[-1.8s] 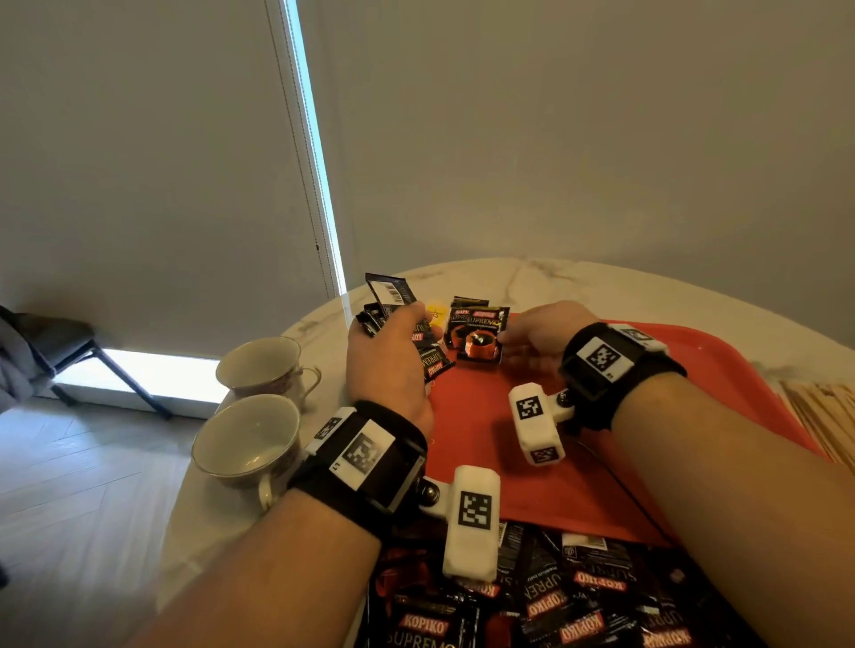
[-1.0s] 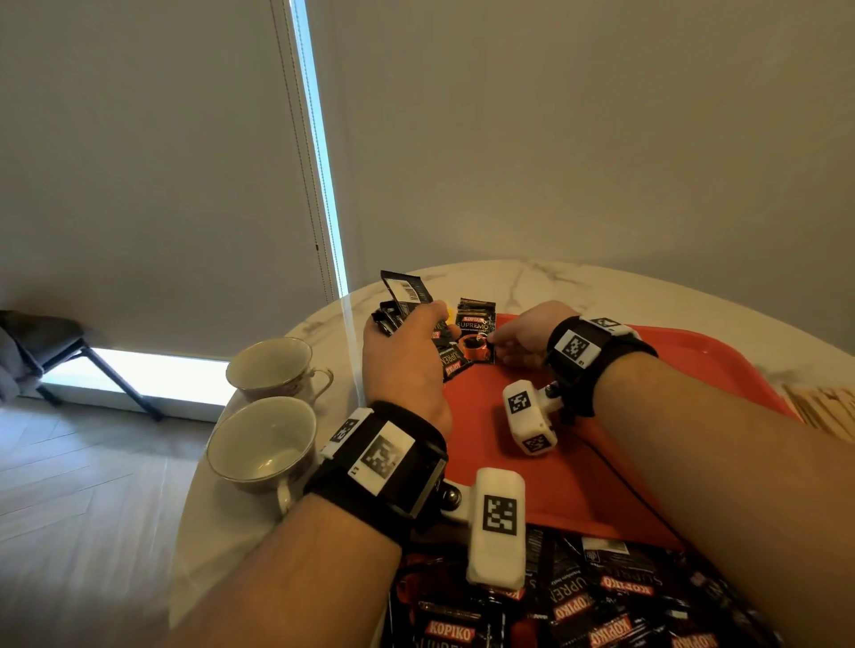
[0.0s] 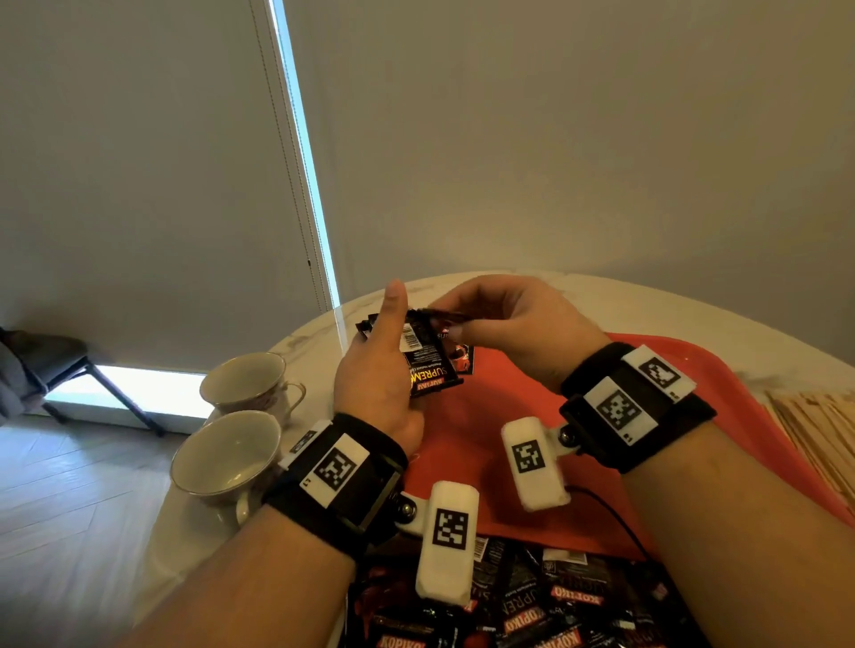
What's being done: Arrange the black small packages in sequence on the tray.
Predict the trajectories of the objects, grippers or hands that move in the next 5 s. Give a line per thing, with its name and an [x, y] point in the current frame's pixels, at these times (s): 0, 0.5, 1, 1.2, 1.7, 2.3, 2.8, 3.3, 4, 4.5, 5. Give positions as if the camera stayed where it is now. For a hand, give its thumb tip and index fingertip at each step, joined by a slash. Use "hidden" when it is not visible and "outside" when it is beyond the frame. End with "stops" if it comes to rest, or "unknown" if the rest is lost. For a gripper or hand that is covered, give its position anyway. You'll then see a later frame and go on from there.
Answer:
bunch of black coffee sachets: [418, 351] [411, 341] [391, 344] [396, 352] [392, 349] [394, 350] [405, 332] [394, 336] [392, 331] [407, 340] [372, 329]
black Kopiko coffee sachet: [448, 318] [470, 318] [466, 333] [468, 361] [454, 357] [452, 356] [453, 360] stops
black Kopiko coffee sachet: hidden hidden hidden hidden hidden hidden [435, 336] [446, 313] [450, 311] [470, 307] [466, 308]
left hand: [399, 279]/[415, 307] [452, 343]/[424, 306] [406, 323]/[390, 313] [394, 317]/[386, 317] [394, 319]/[386, 319] [392, 318]/[391, 323] [420, 320]/[400, 312] [417, 317]/[409, 305] [435, 327]/[408, 298] [451, 341]/[428, 305] [424, 317]/[396, 309]
right hand: [456, 334]/[442, 309] [478, 274]/[466, 291] [485, 325]/[488, 319] [487, 364]/[486, 361] [467, 359]/[474, 362] [468, 352]/[476, 363] [442, 347]/[443, 343] [458, 304]/[459, 306] [471, 300]/[471, 299] [497, 267]/[503, 256] [485, 313]/[492, 301]

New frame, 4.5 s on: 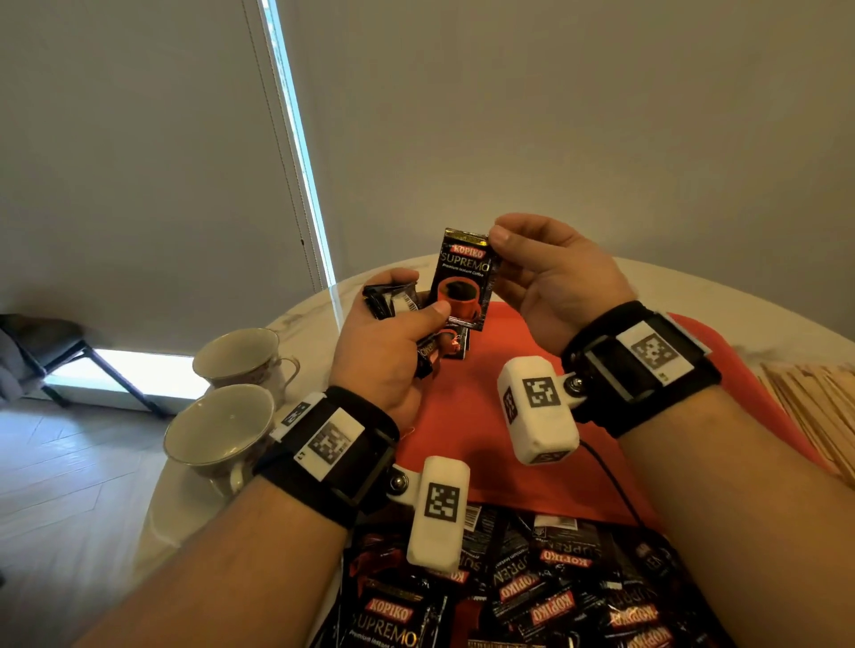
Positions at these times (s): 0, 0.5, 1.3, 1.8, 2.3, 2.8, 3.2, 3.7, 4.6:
bunch of black coffee sachets: [401, 313] [365, 302] [377, 316] [379, 318] [406, 314] [394, 315] [369, 301] [400, 306] [345, 299]
black Kopiko coffee sachet: [464, 278] [460, 280] [445, 345] [445, 345] [444, 347] [443, 350] [443, 350] [443, 350] hidden
black Kopiko coffee sachet: hidden hidden hidden hidden [422, 309] [430, 302] [440, 292] [462, 291] [447, 353]
left hand: [445, 313]/[421, 277] [418, 289]/[389, 282] [374, 298]/[369, 291] [378, 298]/[373, 291] [415, 300]/[400, 278] [415, 310]/[396, 277] [412, 268]/[406, 282] [448, 316]/[429, 286] [389, 308]/[377, 292]
right hand: [491, 236]/[497, 226] [480, 285]/[487, 273] [461, 342]/[469, 344] [462, 340]/[469, 343] [457, 297]/[460, 312] [476, 309]/[452, 288] [464, 276]/[465, 277] [484, 256]/[487, 268] [471, 357]/[470, 356]

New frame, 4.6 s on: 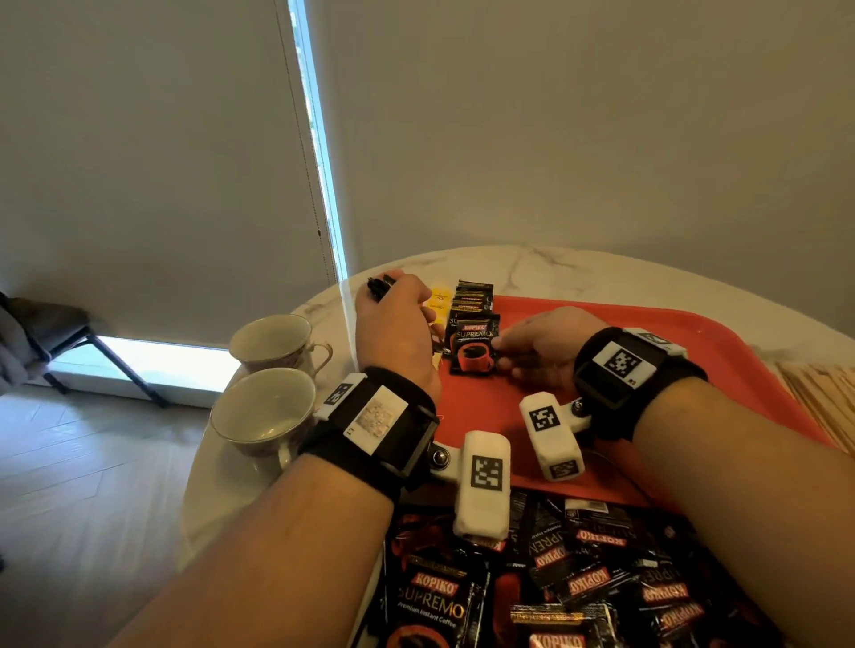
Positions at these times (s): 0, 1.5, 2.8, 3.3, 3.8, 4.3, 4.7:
bunch of black coffee sachets: [381, 287] [431, 304] [436, 287] [418, 287] [419, 297] stops
black Kopiko coffee sachet: hidden [463, 310] [503, 291] [482, 279] [491, 332] [466, 360] [463, 359]
black Kopiko coffee sachet: hidden hidden [436, 285] [416, 284] hidden hidden hidden
left hand: [423, 298]/[412, 281] [447, 285]/[439, 273] [484, 287]/[464, 262] [464, 282]/[441, 256] [429, 274]/[418, 259] [410, 267]/[410, 262] [413, 267]/[415, 269]
right hand: [497, 348]/[496, 348] [499, 291]/[494, 311] [516, 258]/[523, 273] [494, 276]/[508, 281] [511, 349]/[505, 344] [494, 365]/[492, 363] [489, 360]/[490, 361]

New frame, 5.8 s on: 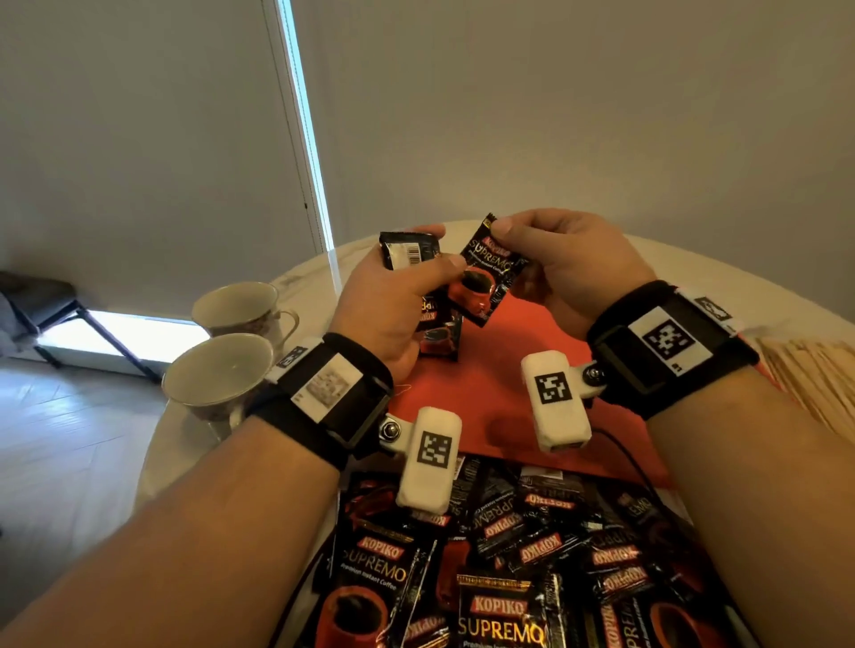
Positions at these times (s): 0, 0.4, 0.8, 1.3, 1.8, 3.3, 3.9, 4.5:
bunch of black coffee sachets: [412, 261] [390, 254] [367, 253] [373, 258] [372, 258] hidden hidden hidden
black Kopiko coffee sachet: [485, 269] [467, 257] [457, 263] [442, 341] [435, 341] [435, 340] [435, 340] hidden
black Kopiko coffee sachet: hidden hidden hidden hidden hidden [464, 263] [465, 263] [451, 337]
left hand: [459, 268]/[445, 240] [444, 260]/[425, 231] [415, 250]/[397, 235] [372, 245]/[376, 238] [373, 243]/[374, 239] [437, 242]/[423, 229] [448, 266]/[427, 224] [374, 238]/[373, 220]
right hand: [489, 229]/[492, 240] [479, 243]/[479, 248] [476, 271]/[483, 262] [471, 341]/[470, 338] [456, 339]/[458, 338] [479, 222]/[475, 224] [494, 209]/[495, 220] [481, 345]/[478, 338]

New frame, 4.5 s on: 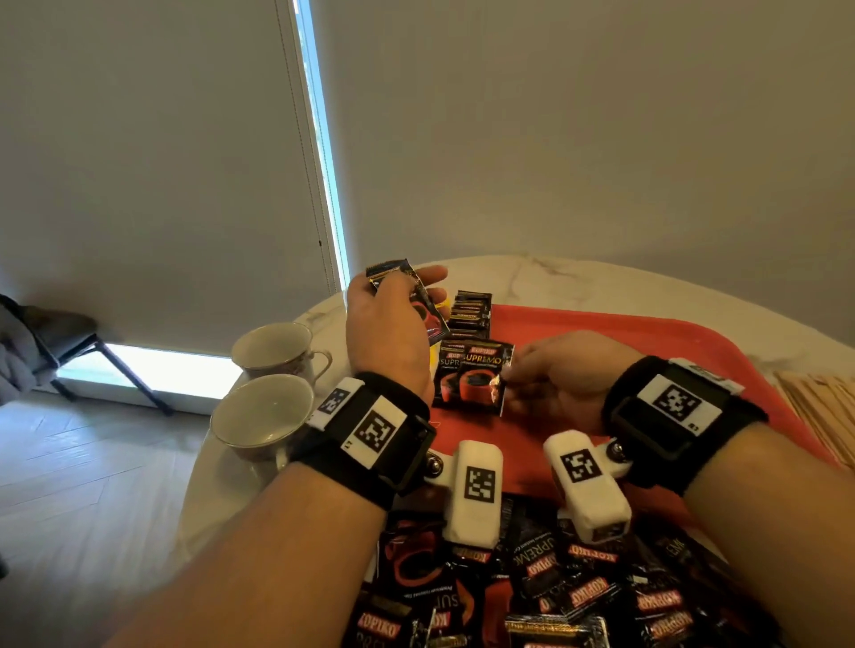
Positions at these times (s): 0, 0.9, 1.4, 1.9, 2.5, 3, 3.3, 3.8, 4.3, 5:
black Kopiko coffee sachet: [480, 377] [456, 400] [456, 400] hidden hidden hidden hidden hidden hidden hidden
black Kopiko coffee sachet: [415, 299] [441, 308] [458, 323] [468, 392] [456, 405] [456, 426] [456, 444] stops
handful of black coffee sachets: hidden hidden hidden hidden hidden [449, 561] [449, 561] [449, 561] [432, 566] [433, 538]
left hand: [407, 283]/[405, 266] [426, 290]/[429, 281] [450, 279]/[459, 291] [427, 263]/[428, 268] [408, 264]/[411, 270] [409, 168]/[416, 162] [377, 331]/[394, 340] outside/[419, 526] [406, 645]/[406, 531] [390, 634]/[403, 510]
right hand: [507, 383]/[505, 377] [480, 375]/[486, 382] [480, 332]/[482, 324] [501, 396]/[496, 392] [482, 411]/[484, 411] [475, 384]/[479, 375] [479, 536]/[463, 474] outside/[435, 583] outside/[464, 537] [493, 599]/[480, 548]

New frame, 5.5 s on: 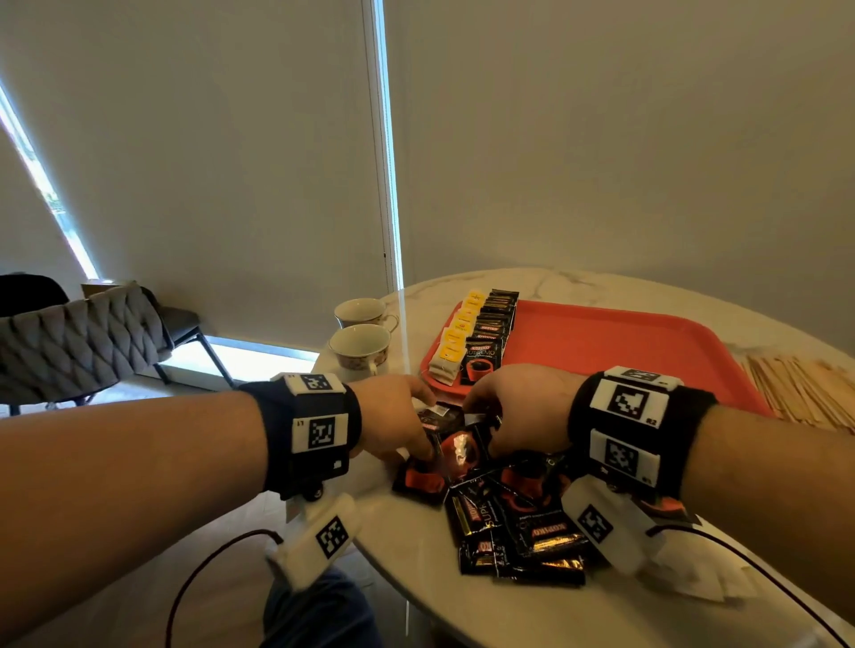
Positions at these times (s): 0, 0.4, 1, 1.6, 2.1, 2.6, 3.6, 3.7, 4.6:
handful of black coffee sachets: [454, 448] [447, 449] [449, 444] [453, 443] [453, 420] [463, 378] [494, 316] [501, 319] [515, 324]
left hand: [433, 458]/[439, 404] [450, 426]/[452, 411] [442, 451]/[441, 419] [453, 455]/[441, 400] [452, 446]/[443, 403] [443, 390]/[454, 366] [476, 290]/[477, 233] [481, 297]/[492, 256] [496, 576]/[531, 468]
right hand: [487, 443]/[459, 409] [485, 443]/[470, 421] [471, 453]/[463, 409] [470, 432]/[513, 427] [469, 434]/[485, 384] [469, 385]/[465, 355] [493, 324]/[498, 298] [493, 324]/[498, 297] [518, 339]/[524, 319]

